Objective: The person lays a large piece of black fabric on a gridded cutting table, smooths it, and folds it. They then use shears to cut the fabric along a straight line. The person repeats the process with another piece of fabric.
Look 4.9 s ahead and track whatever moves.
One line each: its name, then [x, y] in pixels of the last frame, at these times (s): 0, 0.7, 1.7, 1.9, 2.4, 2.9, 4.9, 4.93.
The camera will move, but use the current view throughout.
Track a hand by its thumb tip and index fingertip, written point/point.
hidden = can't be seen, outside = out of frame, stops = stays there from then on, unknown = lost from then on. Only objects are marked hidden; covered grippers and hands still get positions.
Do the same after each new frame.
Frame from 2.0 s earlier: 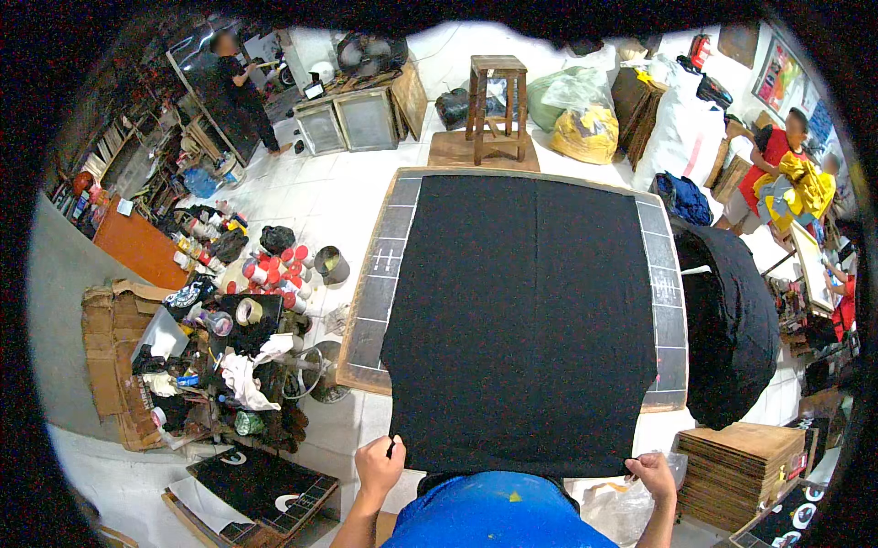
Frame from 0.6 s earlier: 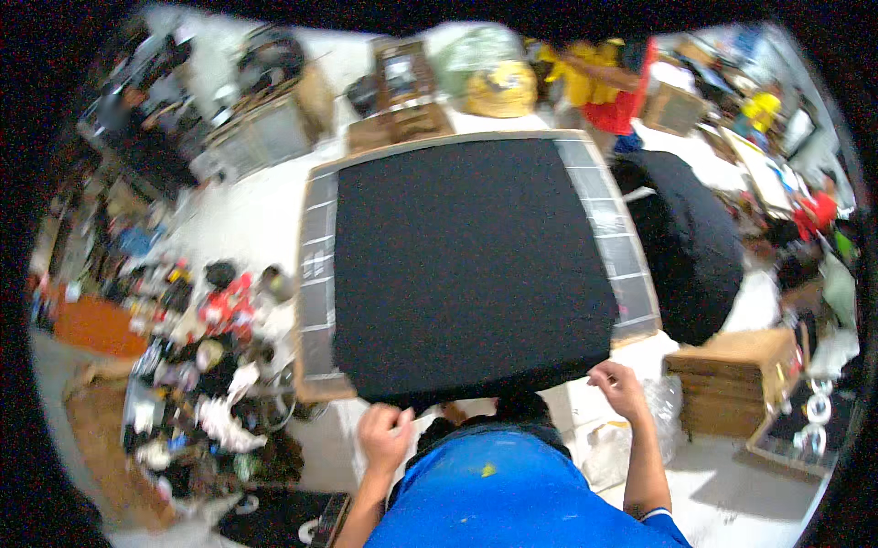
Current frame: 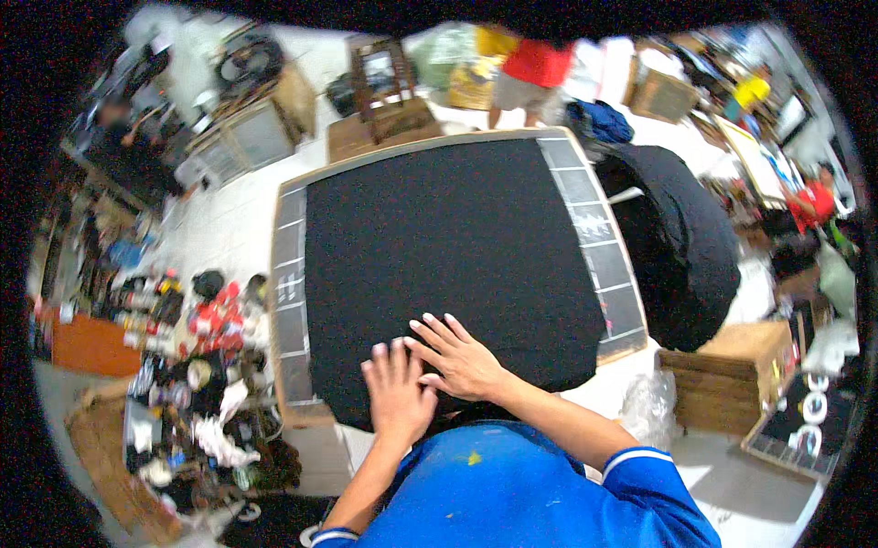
black fabric piece: [446, 267] [438, 261] [441, 250] [441, 250] [449, 248] [450, 240] [459, 247] [460, 248]
left hand: [429, 384]/[412, 347] [454, 380]/[442, 339] [494, 360]/[499, 332] [514, 345]/[522, 323] [509, 344]/[523, 331] [435, 304]/[429, 271] [431, 308]/[424, 278] [432, 307]/[425, 277]
right hand: [420, 380]/[411, 337] [481, 264]/[479, 231] [569, 300]/[568, 280] [579, 315]/[582, 303] [578, 317]/[585, 311] [453, 301]/[448, 257] [495, 303]/[505, 264] [525, 291]/[539, 257]

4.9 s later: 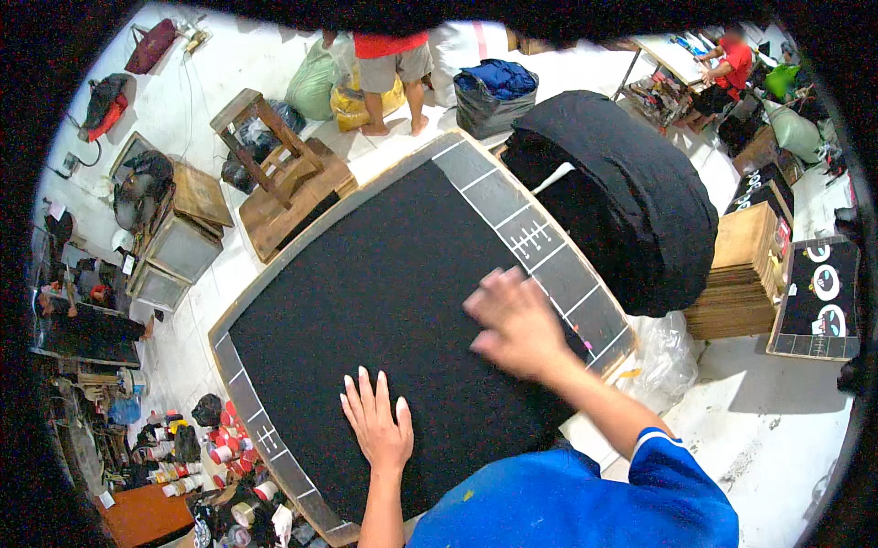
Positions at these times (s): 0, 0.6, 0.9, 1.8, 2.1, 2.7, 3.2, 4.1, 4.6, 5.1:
black fabric piece: [398, 332] [388, 357] [382, 355] [382, 348] [381, 342] [380, 346] [374, 347] [364, 360] [384, 342] [380, 337]
left hand: [401, 401]/[380, 375] [457, 410]/[433, 379] [448, 424]/[412, 396] [307, 374]/[277, 363] [319, 350]/[294, 328] [291, 316]/[260, 310] [288, 294]/[257, 295] [291, 342]/[256, 349] [281, 366]/[253, 364] [418, 335]/[381, 302]
right hand: [485, 344]/[485, 302] [502, 268]/[507, 230] [488, 260]/[484, 222] [500, 259]/[497, 223] [503, 262]/[498, 227] [505, 265]/[502, 230] [443, 288]/[415, 255] [329, 309]/[296, 288] [411, 319]/[387, 281] [428, 309]/[409, 272]

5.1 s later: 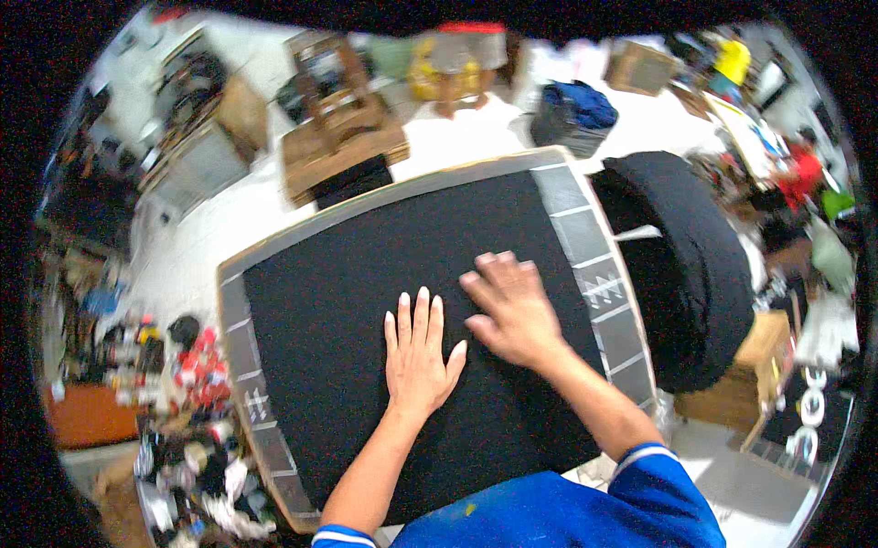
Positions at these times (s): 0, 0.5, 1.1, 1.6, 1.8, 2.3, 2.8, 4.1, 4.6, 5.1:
black fabric piece: [418, 336] [404, 344] [380, 350] [394, 367] [396, 373] [388, 369] [431, 353] [410, 344] [423, 345] [427, 333]
left hand: [460, 346]/[433, 300] [384, 300]/[353, 267] [443, 338]/[402, 297] [428, 401]/[381, 367] [404, 435]/[357, 410] [407, 446]/[366, 419] [396, 446]/[363, 413] [337, 263]/[312, 235] unknown
right hand: [478, 322]/[473, 278] [425, 304]/[400, 262] [397, 243]/[378, 206] [401, 231]/[383, 198] [404, 240]/[387, 207] [437, 406]/[405, 370] [573, 350]/[590, 312] [371, 269]/[361, 228] [478, 217]/[487, 178] [404, 342]/[394, 296]

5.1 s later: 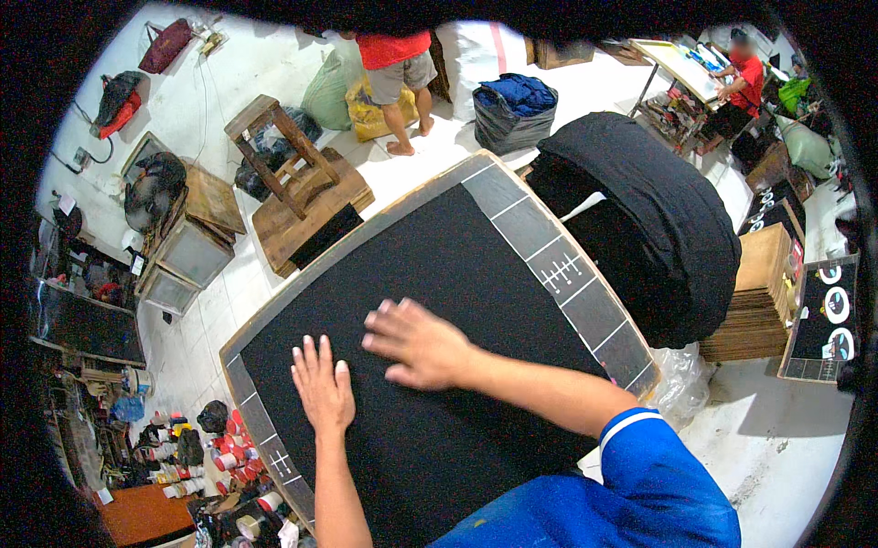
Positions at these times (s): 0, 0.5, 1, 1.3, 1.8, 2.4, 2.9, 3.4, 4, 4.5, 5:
black fabric piece: [412, 363] [413, 357] [414, 368] [409, 367] [413, 375] [403, 367] [418, 375] [429, 382] [417, 362] [424, 345] [424, 346]
left hand: [338, 365]/[320, 340] [331, 396]/[296, 379] [352, 395]/[315, 378] [385, 380]/[343, 356] [328, 358]/[288, 348] [464, 431]/[435, 401] [369, 485]/[329, 470] [507, 467]/[475, 440] [605, 370]/[576, 327] [563, 358]/[531, 314] [576, 337]/[555, 289]
right hand: [391, 376]/[370, 338] [456, 336]/[457, 287] [527, 312]/[529, 271] [497, 405]/[484, 366] [502, 407]/[484, 372] [479, 432]/[460, 400] [577, 366]/[589, 327] [617, 452]/[627, 434] [595, 489]/[599, 482] [584, 511]/[585, 508] [593, 494]/[595, 489]

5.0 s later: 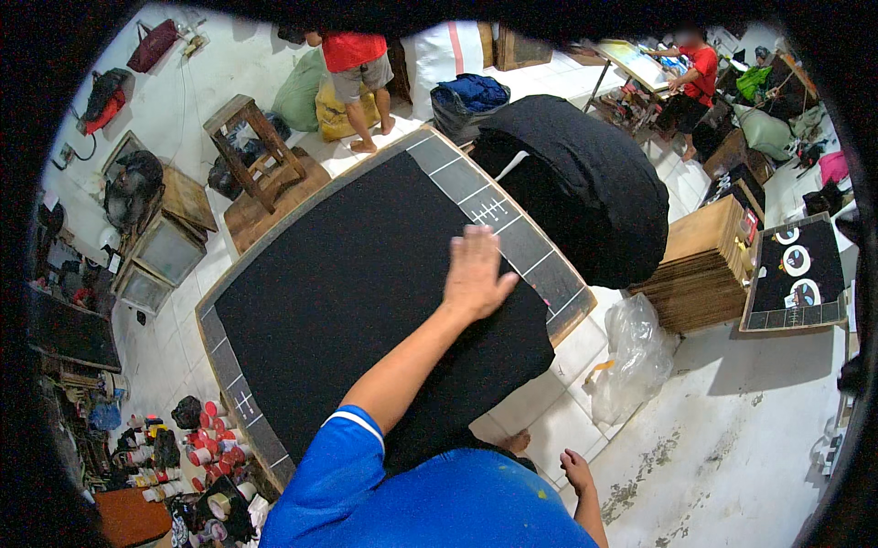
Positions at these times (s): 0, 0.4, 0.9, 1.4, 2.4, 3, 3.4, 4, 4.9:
black fabric piece: [377, 299] [370, 300] [368, 316] [368, 320] stops
wooden board with gridded face: outside outside outside outside outside outside outside outside [805, 289]
left hand: [512, 275]/[490, 235] [508, 232]/[474, 198] [515, 376]/[488, 329] [464, 382]/[417, 349] [293, 327]/[262, 311] [346, 369]/[315, 341] [475, 451]/[465, 422] [530, 503]/[536, 472] [656, 401]/[667, 374]
right hand: [561, 456]/[564, 452] [562, 487]/[561, 489] [570, 460]/[573, 454] [567, 509]/[569, 511] outside/[560, 547] outside outside outside unknown

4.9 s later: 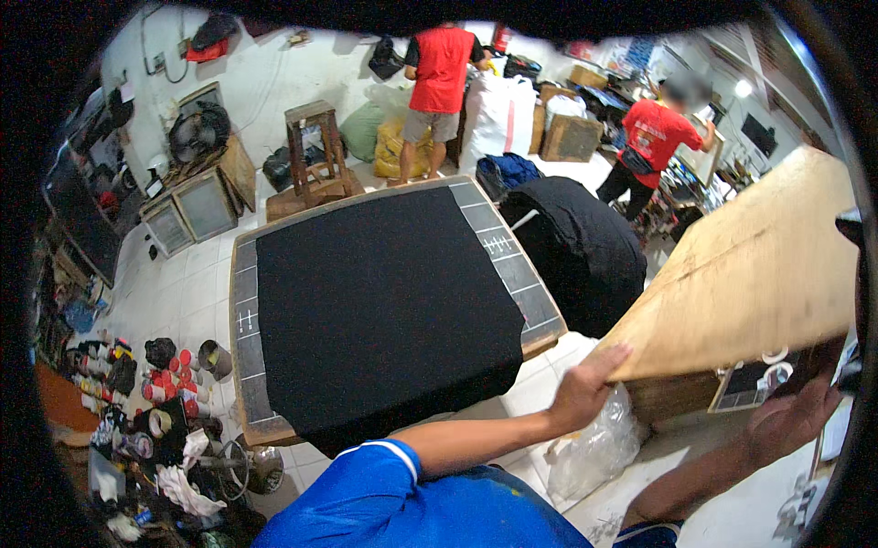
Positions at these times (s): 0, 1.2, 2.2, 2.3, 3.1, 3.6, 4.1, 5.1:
wooden board with gridded face: [741, 274] [364, 287] [363, 297] [355, 298] [385, 289] [413, 281] [435, 263] [449, 261]
left hand: [617, 378]/[626, 347] [249, 373]/[253, 375] [270, 405]/[250, 388] [284, 430]/[252, 398] [278, 449]/[244, 409] [235, 408]/[232, 425] [468, 322]/[447, 292] [500, 308]/[492, 285]
right hand: [820, 381]/[835, 345] [575, 260]/[586, 276] [566, 301]/[566, 280] [569, 326]/[563, 285] [560, 345]/[559, 297] [556, 322]/[556, 294] [547, 329]/[548, 310] [638, 256]/[640, 261]

